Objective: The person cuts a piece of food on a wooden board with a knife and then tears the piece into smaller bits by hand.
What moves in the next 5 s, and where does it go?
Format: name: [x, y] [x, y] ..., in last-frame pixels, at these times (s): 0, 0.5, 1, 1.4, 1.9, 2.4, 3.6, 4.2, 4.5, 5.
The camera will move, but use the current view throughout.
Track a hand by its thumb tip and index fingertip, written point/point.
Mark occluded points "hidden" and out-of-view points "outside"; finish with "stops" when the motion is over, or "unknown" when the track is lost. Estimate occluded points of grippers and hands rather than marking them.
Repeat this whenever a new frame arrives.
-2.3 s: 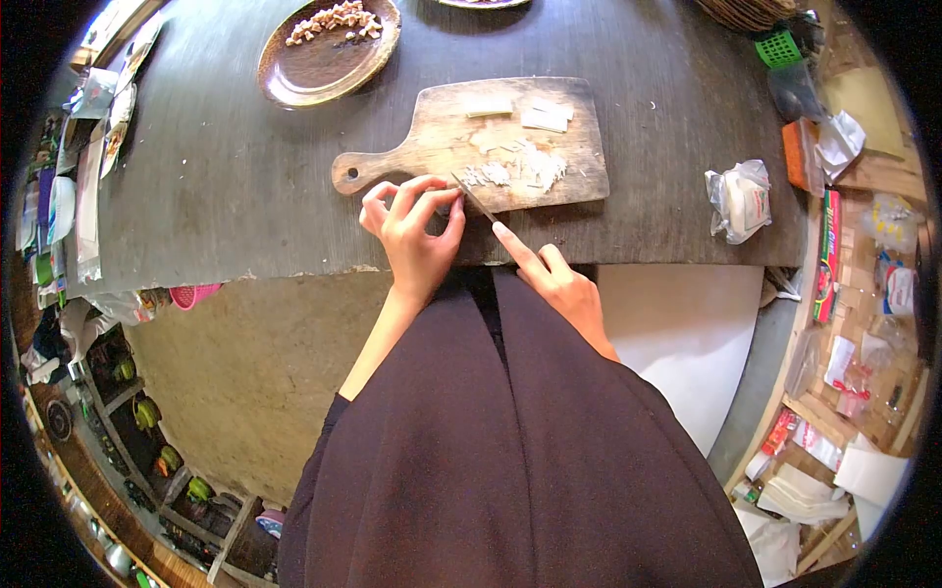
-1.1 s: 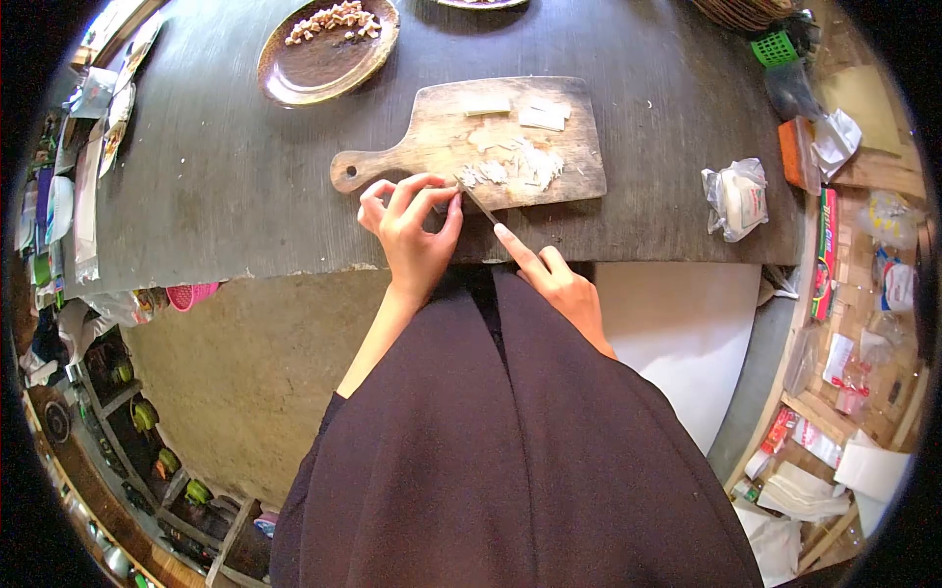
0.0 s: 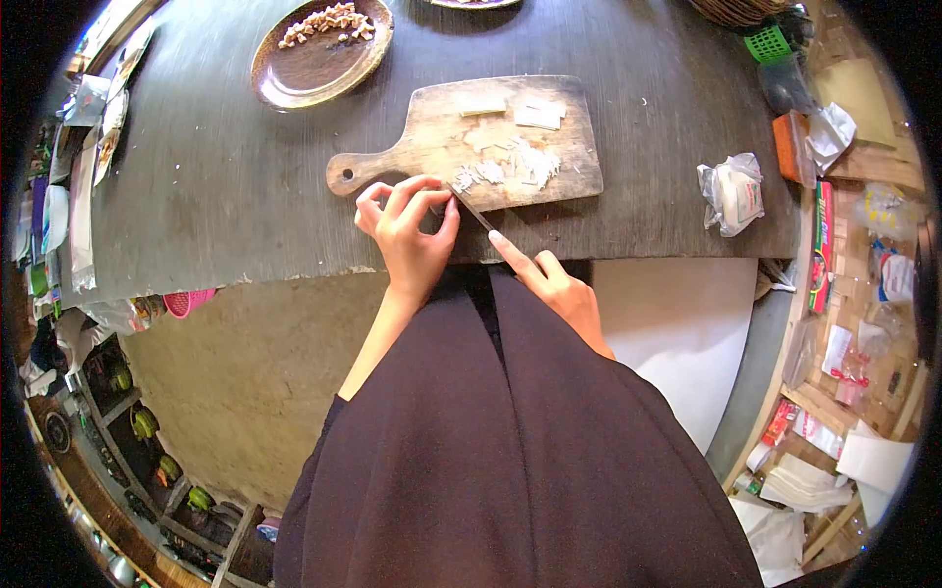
kitchen knife with dark handle: [486, 225] [485, 224] [482, 220] [486, 226] [491, 213] [487, 225] [487, 224] [491, 208] [509, 197] [489, 204]
small heap of pale food shreds: [480, 173] [480, 173] [480, 173] [480, 173] [480, 173] [480, 173] [480, 173] [483, 172] [496, 164] [517, 161]
right hand: [520, 289]/[496, 232] [528, 284]/[498, 232] [531, 279]/[496, 229] [525, 283]/[501, 232] [524, 273]/[502, 223] [529, 284]/[501, 231] [518, 278]/[500, 230] [519, 268]/[509, 214] [531, 257]/[523, 202] [519, 261]/[508, 207]

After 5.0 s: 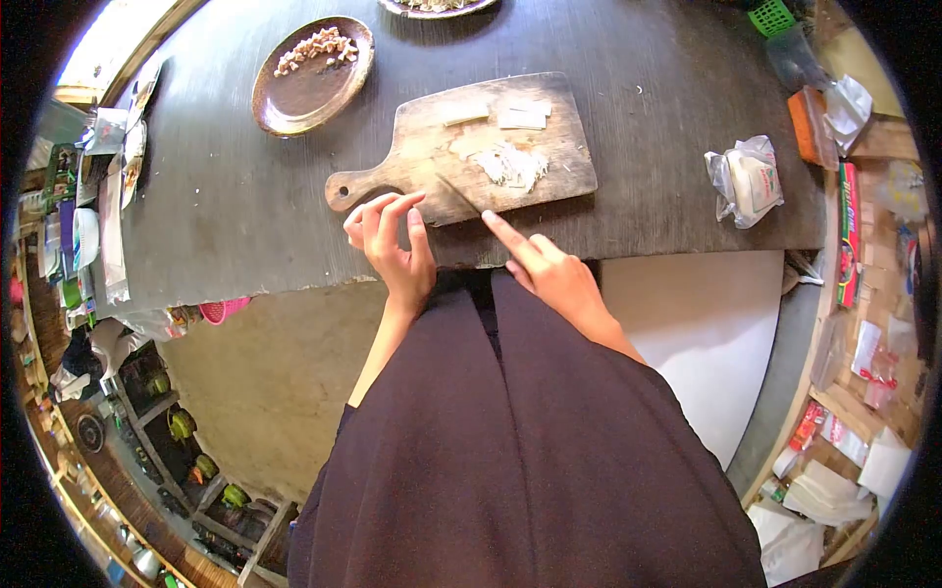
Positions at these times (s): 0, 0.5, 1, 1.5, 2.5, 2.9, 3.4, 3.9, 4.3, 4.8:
kitchen knife with dark handle: [477, 210] [556, 181] [620, 163] [591, 165] stops
thin pale strip of food: [528, 107] [528, 107] [529, 106] [525, 100] [566, 124] [523, 184] [465, 217] [414, 239] [318, 259] [272, 292]
right hand: [510, 265]/[492, 213] [583, 242]/[575, 186] [619, 205]/[642, 143] [601, 206]/[626, 139] [587, 184]/[585, 149] [544, 178]/[544, 166] [475, 194]/[472, 190] [423, 215]/[418, 212] [321, 251]/[317, 246] [268, 297]/[262, 291]

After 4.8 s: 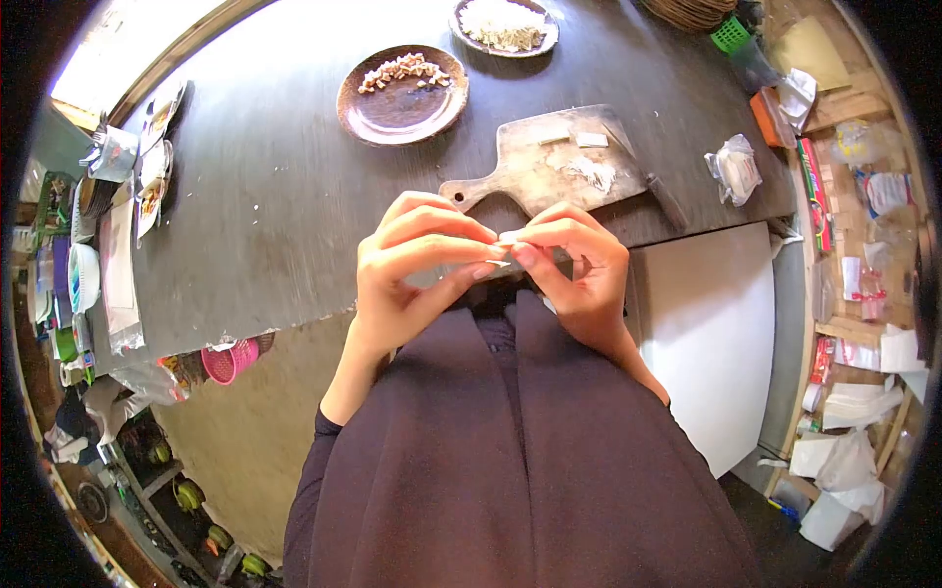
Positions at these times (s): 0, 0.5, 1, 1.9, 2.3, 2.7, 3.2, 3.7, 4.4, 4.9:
thin pale strip of food: [502, 247] [462, 283] [445, 287] [445, 275] [448, 273] [450, 268] [504, 260] [533, 265] [590, 231] [580, 229]
left hand: [487, 271]/[490, 249] [452, 285]/[445, 272] [437, 287]/[426, 277] [440, 272]/[427, 262] [441, 275]/[429, 266] [443, 271]/[437, 264] [495, 272]/[489, 256] [526, 274]/[513, 268] [584, 245]/[583, 231] [576, 240]/[572, 228]
right hand: [512, 246]/[509, 239] [474, 287]/[469, 273] [455, 291]/[452, 276] [443, 294]/[440, 270] [449, 282]/[444, 266] [461, 271]/[458, 262] [506, 264]/[510, 256] [542, 263]/[545, 258] [604, 230]/[603, 228] [594, 231]/[591, 226]

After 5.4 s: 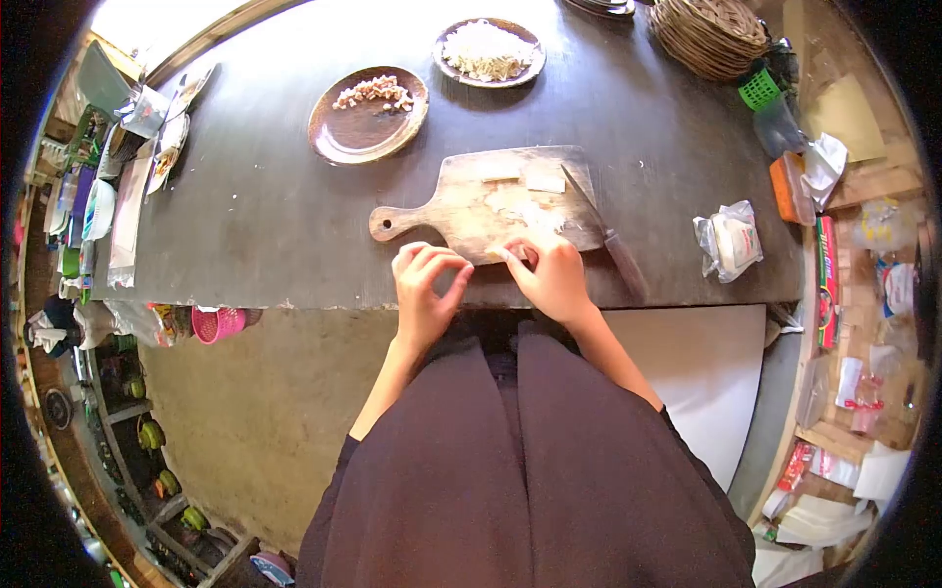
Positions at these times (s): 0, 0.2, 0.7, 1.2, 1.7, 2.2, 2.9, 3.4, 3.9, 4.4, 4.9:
kitchen knife with dark handle: [603, 229] [603, 229] [603, 229] [603, 229] [603, 229] [603, 229] [613, 231] [533, 253] [559, 249] [592, 219] [591, 177]
wooden cutting board with handle: [514, 203] [514, 203] [514, 203] [514, 203] [514, 203] [514, 203] [514, 203] [514, 203] [514, 203] [505, 205] [500, 179]
thin pale strip of food: [493, 250] [480, 247] [474, 245] [484, 241] [472, 240] [471, 240] [476, 238] [473, 236] [472, 240] [471, 237] [471, 216]
left hand: [469, 271]/[463, 268] [468, 268]/[468, 251] [468, 256]/[461, 235] [478, 253]/[470, 249] [469, 251]/[462, 245] [473, 253]/[470, 245] [474, 249]/[474, 243] [473, 247]/[468, 237] [477, 250]/[467, 237] [488, 267]/[486, 253] [489, 242]/[484, 216]
right hand: [501, 256]/[507, 254] [488, 243]/[495, 241] [482, 240]/[490, 234] [496, 241]/[501, 236] [481, 240]/[490, 232] [513, 237]/[519, 217] [614, 256]/[621, 220] [550, 293]/[549, 250] [564, 286]/[566, 241] [589, 253]/[602, 213] [586, 208]/[599, 171]

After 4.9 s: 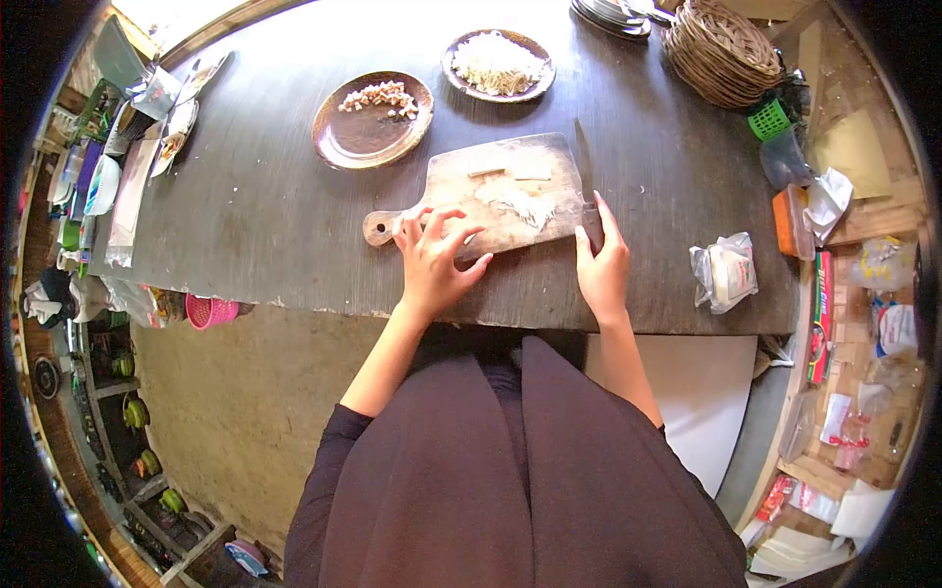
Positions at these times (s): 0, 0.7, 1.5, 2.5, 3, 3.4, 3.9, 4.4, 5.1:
kitchen knife with dark handle: [589, 200] [498, 228] [482, 232] stops
thin pale strip of food: [465, 231] [458, 213] stops
left hand: [481, 258]/[478, 232] [456, 227]/[447, 214] stops
right hand: [581, 231]/[598, 195] [522, 275]/[507, 229] [517, 284]/[496, 238] stops

